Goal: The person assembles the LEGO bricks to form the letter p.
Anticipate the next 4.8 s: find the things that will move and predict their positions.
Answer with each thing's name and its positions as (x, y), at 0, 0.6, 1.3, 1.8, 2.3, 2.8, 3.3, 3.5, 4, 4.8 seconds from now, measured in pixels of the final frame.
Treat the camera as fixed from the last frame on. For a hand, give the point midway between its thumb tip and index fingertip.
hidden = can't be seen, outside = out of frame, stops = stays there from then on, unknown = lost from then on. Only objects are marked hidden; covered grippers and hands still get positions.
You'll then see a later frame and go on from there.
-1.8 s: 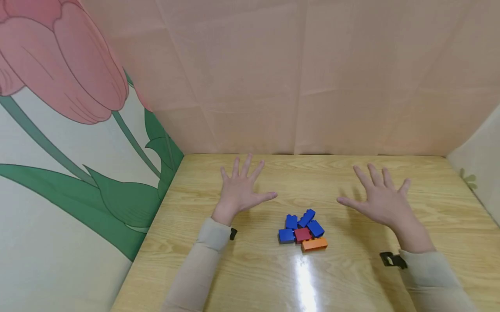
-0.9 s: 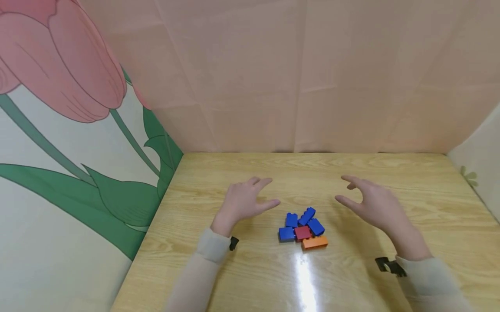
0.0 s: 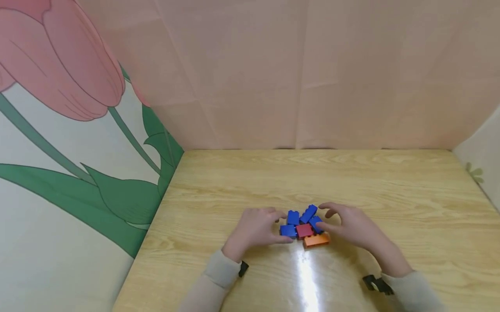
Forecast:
small blue square brick: (288, 231) (288, 232) (289, 232) (283, 230) (283, 217) (290, 199) (298, 187) (301, 184) (306, 185) (304, 191)
small blue square brick: (316, 224) (317, 224) (318, 223) (322, 221) (326, 215) (327, 206) (328, 200) (329, 199) (329, 191) (318, 184)
left hand: (299, 229) (299, 232) (300, 234) (297, 230) (297, 217) (301, 199) (309, 186) (311, 184) (316, 185) (314, 192)
right hand: (327, 216) (321, 223) (322, 223) (328, 220) (335, 213) (338, 205) (339, 200) (339, 198) (341, 191) (330, 183)

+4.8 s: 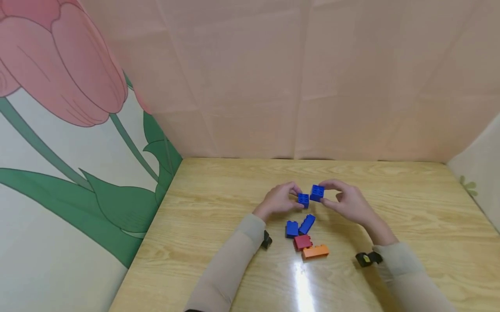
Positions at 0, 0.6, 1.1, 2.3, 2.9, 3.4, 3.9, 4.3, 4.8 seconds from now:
small blue square brick: (317, 193) (311, 191) (307, 193) stops
right hand: (329, 192) (323, 191) (318, 192) (314, 192) (314, 193) (316, 192) (324, 199) (324, 211) (317, 216)

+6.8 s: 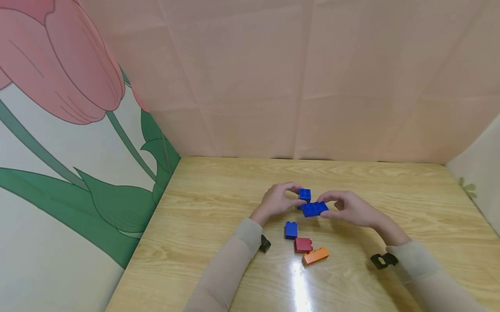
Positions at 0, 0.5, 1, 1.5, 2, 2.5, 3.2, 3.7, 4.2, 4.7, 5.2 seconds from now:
long blue brick: (315, 209) (314, 192) stops
right hand: (329, 209) (328, 193) (326, 189) (324, 191) (324, 192) (324, 193) (324, 192) (329, 193) (324, 207) (306, 222) (300, 228)

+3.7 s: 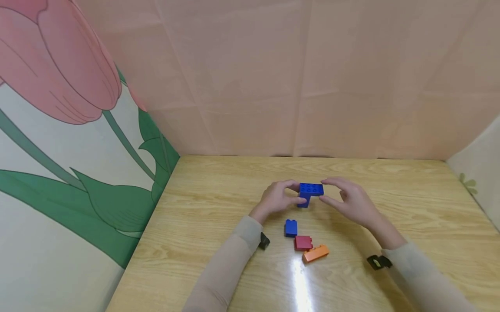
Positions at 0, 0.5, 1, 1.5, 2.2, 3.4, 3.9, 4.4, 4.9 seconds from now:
small blue square brick: (291, 228) (291, 228) (291, 228) (291, 228) (291, 230) (302, 203) (306, 187) (307, 182) (308, 182)
right hand: (329, 191) (325, 205) (307, 221) (300, 226) (301, 229) (315, 202) (319, 184) (319, 180) (319, 179)

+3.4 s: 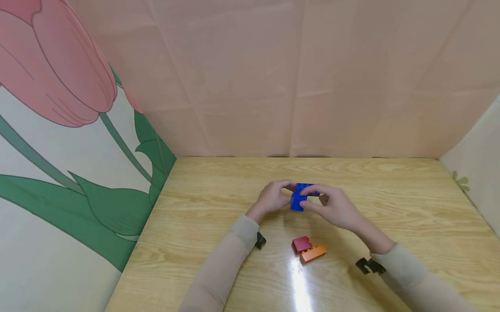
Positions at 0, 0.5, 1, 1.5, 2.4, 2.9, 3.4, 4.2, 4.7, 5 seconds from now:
small blue square brick: (298, 202) (302, 186) (304, 181) stops
left hand: (306, 193) (311, 195) (311, 194) (311, 194) (311, 194) (312, 194) (312, 194) (313, 185) stops
right hand: (311, 201) (315, 184) (315, 179) (315, 178) (314, 180) (314, 180) (319, 181) (320, 224) (313, 241) (312, 243)

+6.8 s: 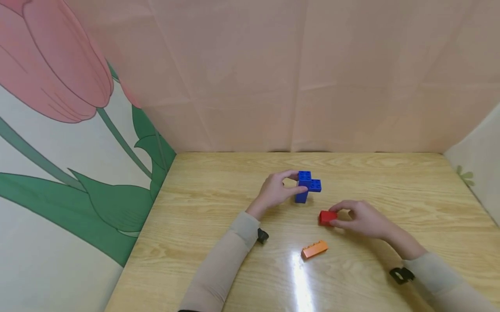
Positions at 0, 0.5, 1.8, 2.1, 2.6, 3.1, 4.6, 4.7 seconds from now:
red square brick: (327, 218) (328, 220) (333, 201) (333, 195) (331, 182) (327, 179) (323, 180) (323, 180)
right hand: (339, 219) (340, 220) (345, 203) (346, 194) (343, 183) (337, 179) (331, 178) (331, 178)

